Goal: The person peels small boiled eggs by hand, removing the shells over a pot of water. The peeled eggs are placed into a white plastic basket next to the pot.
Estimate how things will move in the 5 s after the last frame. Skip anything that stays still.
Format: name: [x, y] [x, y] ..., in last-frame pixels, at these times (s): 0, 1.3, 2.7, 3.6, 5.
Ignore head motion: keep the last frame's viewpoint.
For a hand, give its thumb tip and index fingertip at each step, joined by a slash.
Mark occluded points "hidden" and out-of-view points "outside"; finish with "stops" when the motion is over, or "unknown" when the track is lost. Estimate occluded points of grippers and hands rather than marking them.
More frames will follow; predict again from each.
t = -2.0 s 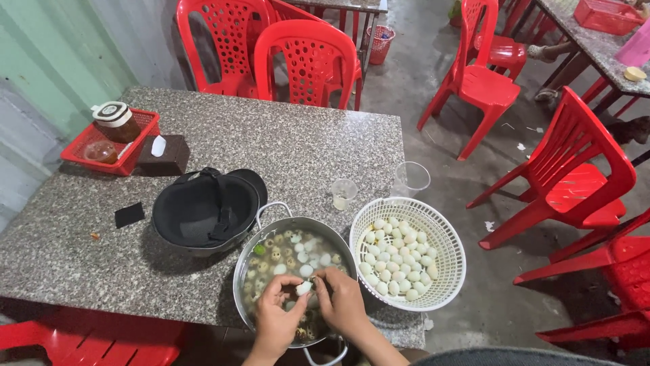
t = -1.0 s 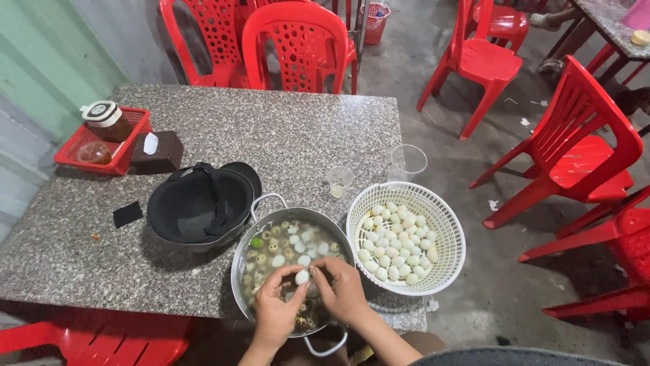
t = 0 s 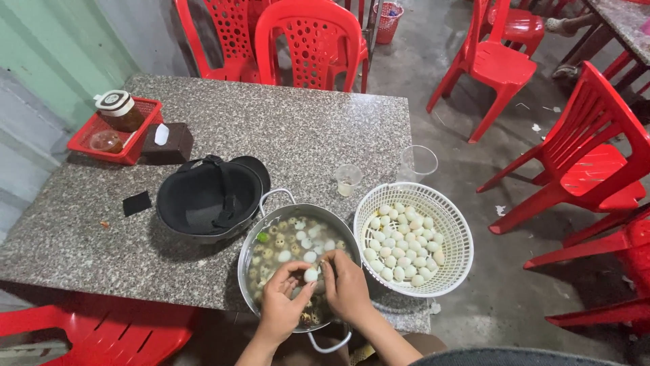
small quail egg: hidden hidden [305, 256] [302, 319] [305, 273]
left hand: [315, 283]/[311, 268] [303, 274]/[307, 259] [305, 266]/[304, 247] [293, 270]/[294, 268] [304, 279]/[302, 264]
right hand: [325, 264]/[323, 265] [332, 259]/[328, 260] [316, 259]/[310, 249] [300, 320]/[301, 317] [323, 265]/[319, 265]

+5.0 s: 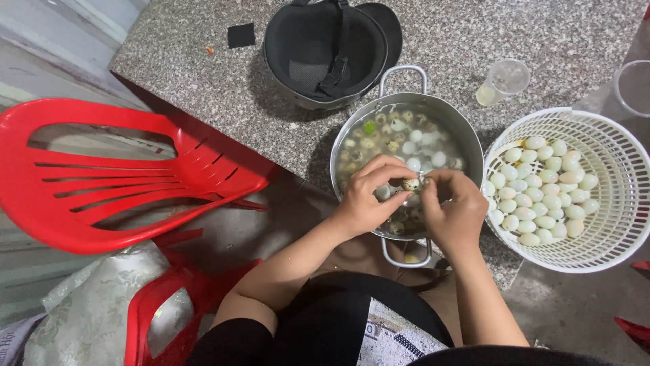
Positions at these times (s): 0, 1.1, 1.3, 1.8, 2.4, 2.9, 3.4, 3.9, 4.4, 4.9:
right hand: [433, 181]/[428, 179] [425, 182]/[422, 177] [420, 183]/[421, 178] [430, 181]/[426, 174] [426, 181]/[424, 179] [423, 181]/[423, 178] [428, 181]/[425, 178] [427, 182]/[423, 180] stops

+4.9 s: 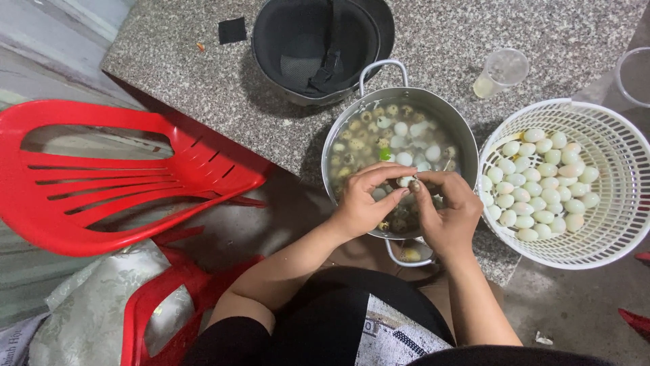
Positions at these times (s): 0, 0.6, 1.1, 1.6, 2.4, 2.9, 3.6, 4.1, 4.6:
left hand: [410, 187]/[417, 170] [406, 187]/[413, 167] [408, 188]/[410, 167] [406, 188]/[409, 168] [408, 198]/[408, 179] [410, 190]/[408, 171] stops
right hand: [416, 179]/[416, 176] [414, 179]/[416, 176] [418, 178]/[416, 175] [416, 180]/[415, 178] [435, 172]/[431, 172] [417, 181]/[413, 179] [414, 183]/[418, 178] [414, 182]/[413, 177] [432, 176]/[424, 172]

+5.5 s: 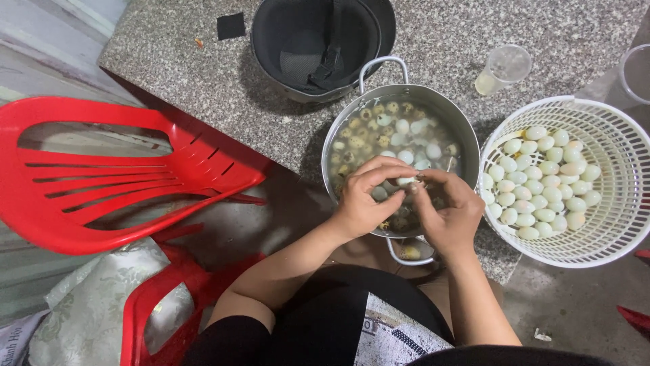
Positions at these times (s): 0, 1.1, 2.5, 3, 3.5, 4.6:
right hand: [415, 180]/[420, 173] [428, 175]/[423, 174] [413, 182]/[420, 170] [427, 180]/[425, 173] stops

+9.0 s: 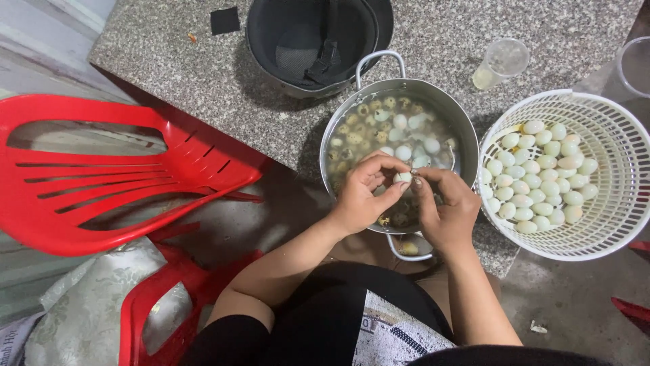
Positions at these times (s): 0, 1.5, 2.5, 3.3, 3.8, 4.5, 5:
small quail egg: [403, 178] [406, 178] [383, 155] [349, 127] stops
speckled quail egg: hidden hidden hidden hidden [358, 170] [397, 172] [377, 203]
left hand: [406, 183]/[407, 166] [409, 183]/[414, 167] [386, 155]/[390, 140] [356, 176]/[356, 166] [358, 179]/[366, 170] [386, 188]/[392, 166] [377, 176]/[380, 167]
right hand: [418, 176]/[415, 174] [431, 173]/[424, 177] [394, 184]/[401, 173] [395, 190]/[402, 185] [392, 190]/[398, 184] [396, 176]/[400, 159] [377, 210]/[381, 201]

